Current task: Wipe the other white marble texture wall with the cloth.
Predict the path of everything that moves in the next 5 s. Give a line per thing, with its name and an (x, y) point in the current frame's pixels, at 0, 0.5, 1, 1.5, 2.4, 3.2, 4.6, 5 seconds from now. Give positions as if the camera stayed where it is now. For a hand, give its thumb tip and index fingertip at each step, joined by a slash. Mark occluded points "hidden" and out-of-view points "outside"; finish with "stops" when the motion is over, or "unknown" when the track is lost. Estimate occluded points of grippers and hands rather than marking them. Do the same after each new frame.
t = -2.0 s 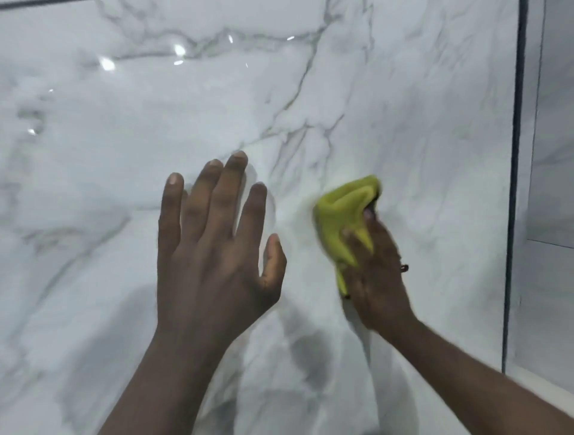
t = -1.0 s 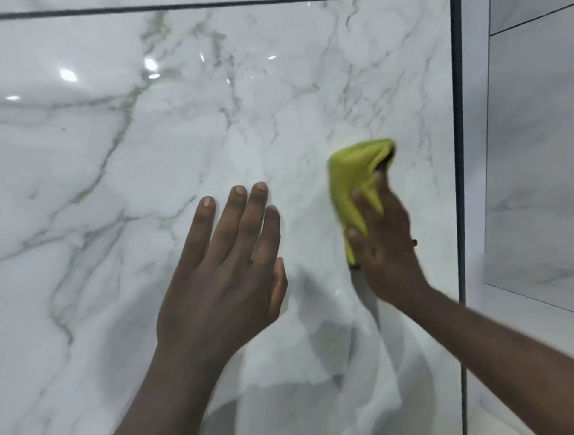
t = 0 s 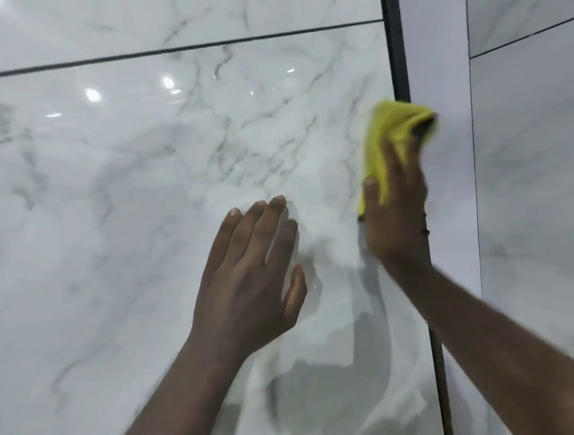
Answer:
yellow cloth with black trim: (393, 151) (370, 251) (414, 250) (385, 248) (407, 272) (399, 309) (279, 360) (255, 392)
left hand: (286, 260)/(276, 220) (301, 274)/(294, 228) (300, 277)/(299, 234) (300, 275)/(300, 232) (300, 275)/(299, 233) (299, 275)/(299, 230) (51, 406)/(19, 349) (48, 406)/(24, 350)
right hand: (362, 191)/(366, 157) (361, 283)/(364, 250) (398, 272)/(413, 245) (373, 279)/(376, 244) (383, 277)/(417, 252) (365, 317)/(389, 288) (251, 382)/(276, 350) (246, 406)/(264, 375)

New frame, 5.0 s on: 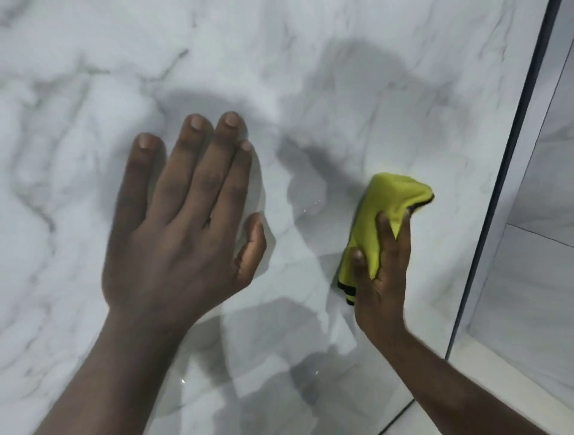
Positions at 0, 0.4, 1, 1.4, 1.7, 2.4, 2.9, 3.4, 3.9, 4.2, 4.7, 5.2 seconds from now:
yellow cloth with black trim: (382, 226) (273, 169) outside (150, 337) (86, 366) outside outside outside outside hidden outside outside
left hand: (238, 209)/(221, 144) (52, 296)/outside outside outside outside unknown
right hand: (370, 239)/(394, 210) (276, 195)/(290, 140) (25, 340)/outside (163, 369)/(165, 330) (89, 405)/(63, 373) outside outside outside outside unknown

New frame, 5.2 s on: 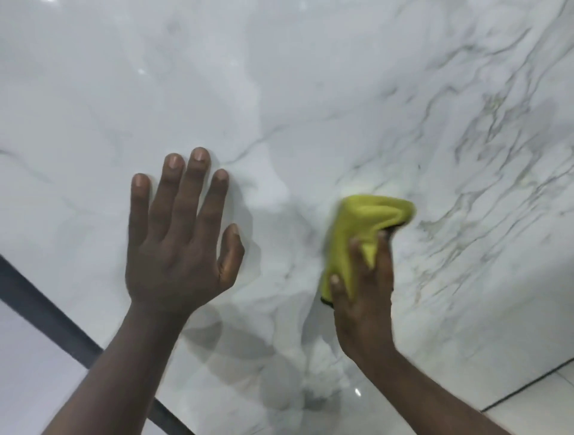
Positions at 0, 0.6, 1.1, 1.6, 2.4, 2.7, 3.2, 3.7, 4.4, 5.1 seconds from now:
yellow cloth with black trim: (361, 240) (318, 137) (29, 242) (171, 285) (354, 228) (395, 240) (459, 219) (447, 220) (485, 174) (537, 147)
left hand: (218, 222)/(201, 171) (108, 286)/(52, 236) (39, 351)/outside (17, 363)/outside (203, 259)/(196, 220) (289, 209)/(293, 174) (364, 200)/(368, 158) (360, 201)/(366, 161) (360, 196)/(365, 161) (519, 123)/(525, 88)
right hand: (337, 273)/(342, 241) (251, 179)/(274, 133) (53, 285)/(10, 246) (142, 321)/(146, 288) (315, 236)/(349, 203) (374, 245)/(408, 217) (432, 231)/(466, 197) (429, 246)/(450, 207) (469, 207)/(497, 164) (516, 181)/(543, 131)

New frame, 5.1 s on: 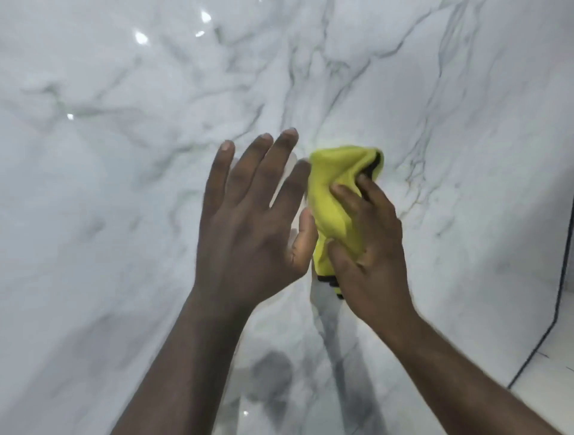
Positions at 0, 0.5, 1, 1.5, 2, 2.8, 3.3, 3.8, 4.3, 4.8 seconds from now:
yellow cloth with black trim: (341, 208) (397, 183) (428, 134) (450, 129) (516, 119) (524, 101) (529, 115) (555, 77) (566, 48) (572, 26)
left hand: (291, 201)/(284, 162) (301, 203)/(291, 160) (300, 200)/(292, 159) (369, 159)/(356, 132) (436, 118)/(432, 86) (430, 121)/(432, 87) (448, 112)/(438, 87) (517, 55)/(508, 31) (508, 64)/(509, 26) (522, 52)/(511, 29)
right hand: (337, 247)/(338, 191) (398, 215)/(411, 169) (419, 158)/(440, 114) (453, 143)/(469, 120) (501, 127)/(520, 98) (508, 115)/(535, 84) (512, 128)/(534, 100) (547, 82)/(558, 59) (552, 56)/(563, 29) (556, 46)/(567, 17)

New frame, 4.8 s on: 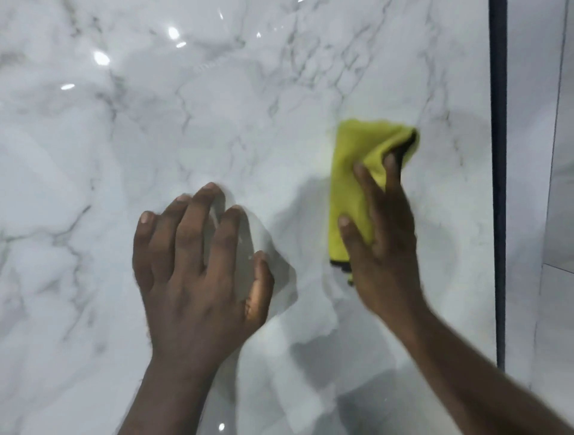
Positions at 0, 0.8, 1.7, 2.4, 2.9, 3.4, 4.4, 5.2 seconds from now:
yellow cloth with black trim: (368, 188) (425, 203) (457, 252) (287, 309) (228, 321) (253, 318) outside outside
left hand: (248, 250)/(223, 214) (341, 241)/(337, 203) (337, 239)/(334, 202) (124, 381)/(108, 332) (56, 428)/(16, 391) (71, 424)/(27, 386) outside outside
right hand: (345, 217)/(360, 172) (408, 221)/(425, 180) (447, 261)/(469, 229) (276, 335)/(281, 294) (225, 342)/(240, 305) (236, 341)/(261, 311) outside outside

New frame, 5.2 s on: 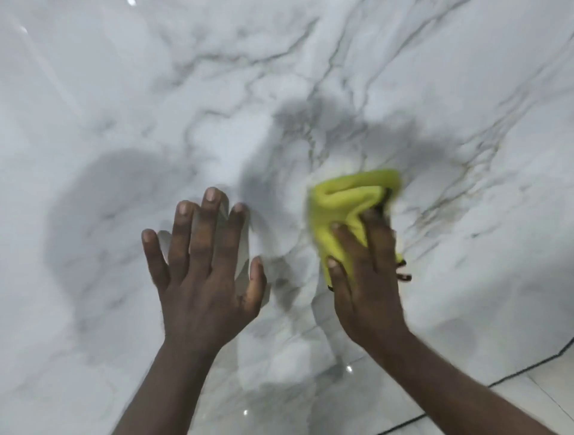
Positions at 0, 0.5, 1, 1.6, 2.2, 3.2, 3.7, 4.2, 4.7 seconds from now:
yellow cloth with black trim: (352, 221) (170, 234) outside outside outside (381, 272) (476, 231) (540, 190) outside
left hand: (250, 253)/(227, 205) (50, 328)/outside outside outside outside (247, 275)/(245, 232) (340, 245)/(351, 203) (434, 214)/(448, 168) (566, 158)/outside
right hand: (335, 254)/(337, 218) (182, 266)/(167, 229) (0, 319)/outside outside outside (361, 271)/(400, 251) (457, 228)/(499, 209) (524, 193)/(570, 165) outside

